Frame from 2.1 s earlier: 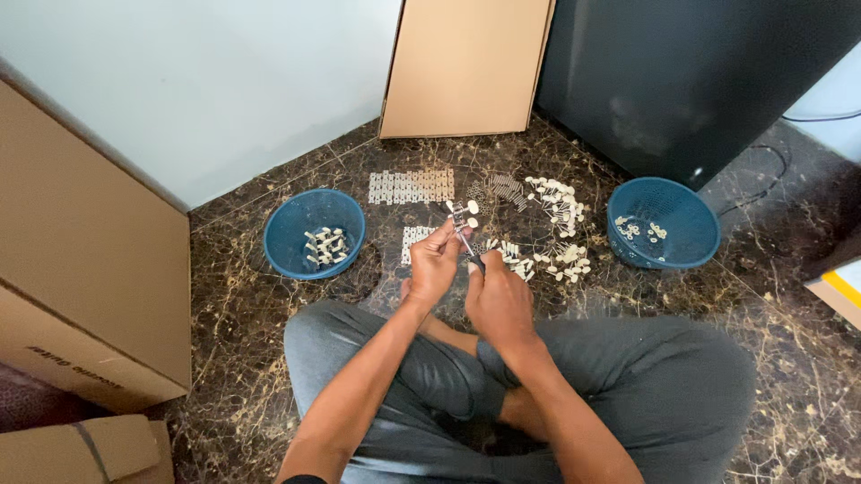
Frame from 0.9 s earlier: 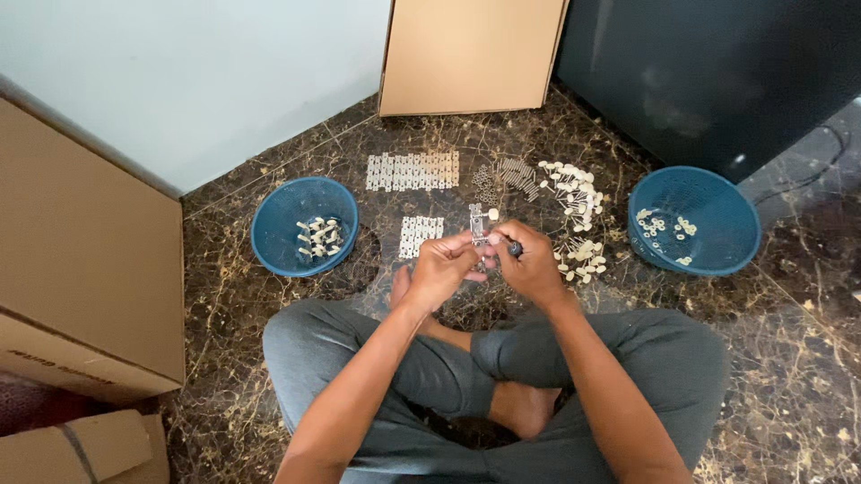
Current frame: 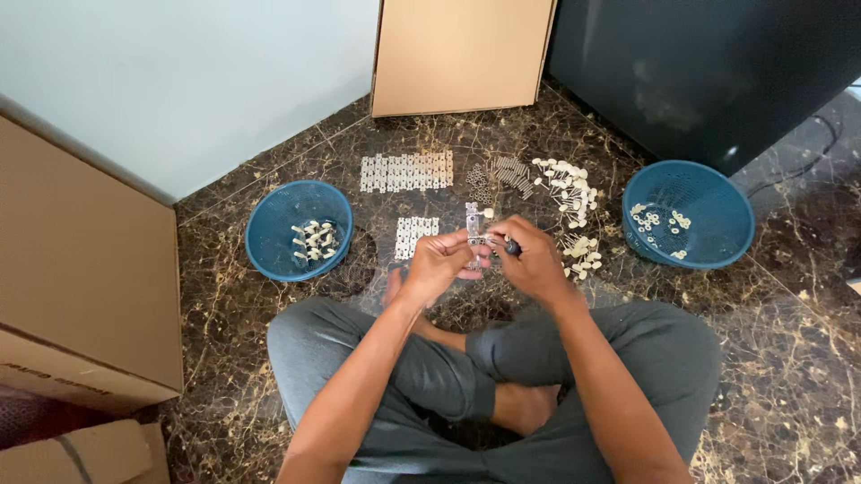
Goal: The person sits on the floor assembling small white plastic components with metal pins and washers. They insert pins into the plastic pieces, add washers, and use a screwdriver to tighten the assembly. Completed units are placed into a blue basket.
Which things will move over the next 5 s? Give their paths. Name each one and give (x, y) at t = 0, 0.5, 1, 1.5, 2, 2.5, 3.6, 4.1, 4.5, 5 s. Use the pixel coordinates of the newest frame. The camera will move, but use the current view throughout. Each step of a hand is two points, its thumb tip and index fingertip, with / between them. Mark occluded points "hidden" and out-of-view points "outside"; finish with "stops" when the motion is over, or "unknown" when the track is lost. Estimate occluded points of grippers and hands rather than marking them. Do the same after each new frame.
black-handled screwdriver: (511, 246) (513, 226) (510, 218) (509, 223) (503, 226) (506, 219) (476, 284) stops
metal guitar tuner plate with white knobs: (474, 233) (475, 231) (478, 236) (451, 234) (460, 238) (471, 242) (446, 247) stops
left hand: (476, 250)/(478, 233) (475, 248)/(483, 226) (474, 256)/(481, 235) (453, 243)/(459, 230) (455, 251)/(465, 231) (458, 256)/(470, 244) (450, 252)/(453, 239) stops
right hand: (490, 241)/(484, 234) (497, 235)/(496, 251) (486, 232)/(493, 254) (486, 242)/(480, 233) (472, 250)/(474, 242) (482, 238)/(482, 232) (481, 291)/(474, 285) (493, 279)/(498, 258) (590, 259)/(591, 254) (571, 270)/(576, 271)

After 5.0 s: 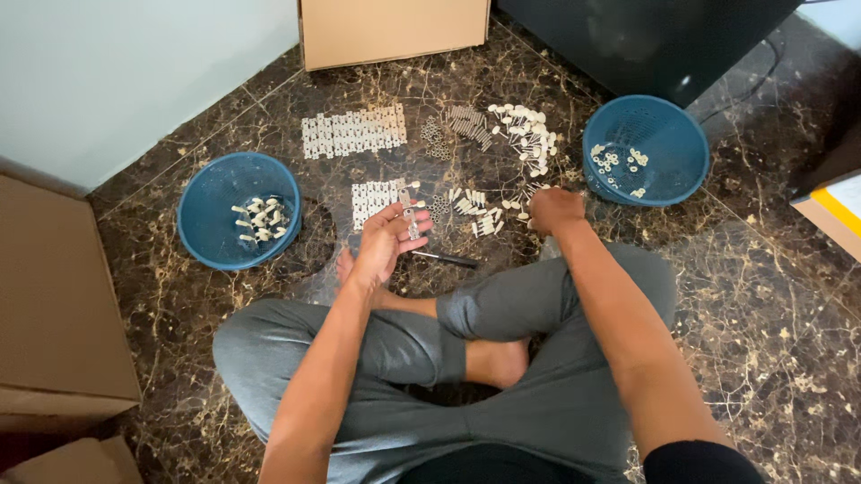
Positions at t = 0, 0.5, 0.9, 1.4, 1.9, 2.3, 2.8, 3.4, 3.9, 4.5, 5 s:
right hand: (535, 220)/(540, 221) (530, 231)/(534, 223) (526, 230)/(535, 226) (440, 220)/(434, 212) (430, 227)/(426, 218) (432, 227)/(430, 220) (432, 227)/(431, 226) (438, 225)/(430, 222) (431, 225)/(427, 212) (435, 230)/(437, 231) (438, 226)/(439, 228)

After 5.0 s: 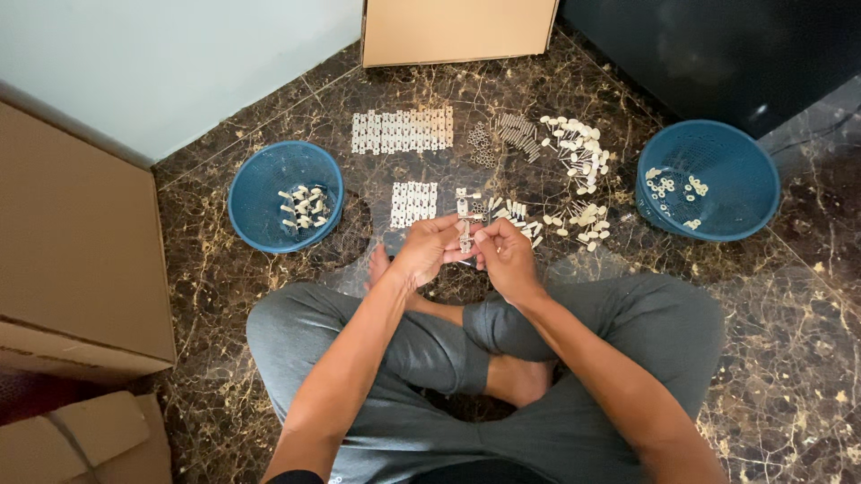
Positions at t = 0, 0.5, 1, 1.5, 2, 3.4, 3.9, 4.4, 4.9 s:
left hand: (464, 224)/(467, 217) (465, 224)/(465, 218) (474, 237)/(475, 212) (477, 243)/(476, 208) (472, 249)/(478, 210) (474, 252)/(483, 219) (478, 253)/(488, 218) (476, 252)/(483, 216) (471, 254)/(480, 215)
right hand: (477, 234)/(477, 236) (480, 232)/(479, 233) (487, 229)/(489, 235) (484, 227)/(488, 224) (486, 237)/(481, 231) (477, 255)/(486, 257) (487, 246)/(488, 256) (490, 249)/(499, 250) (482, 242)/(489, 248)

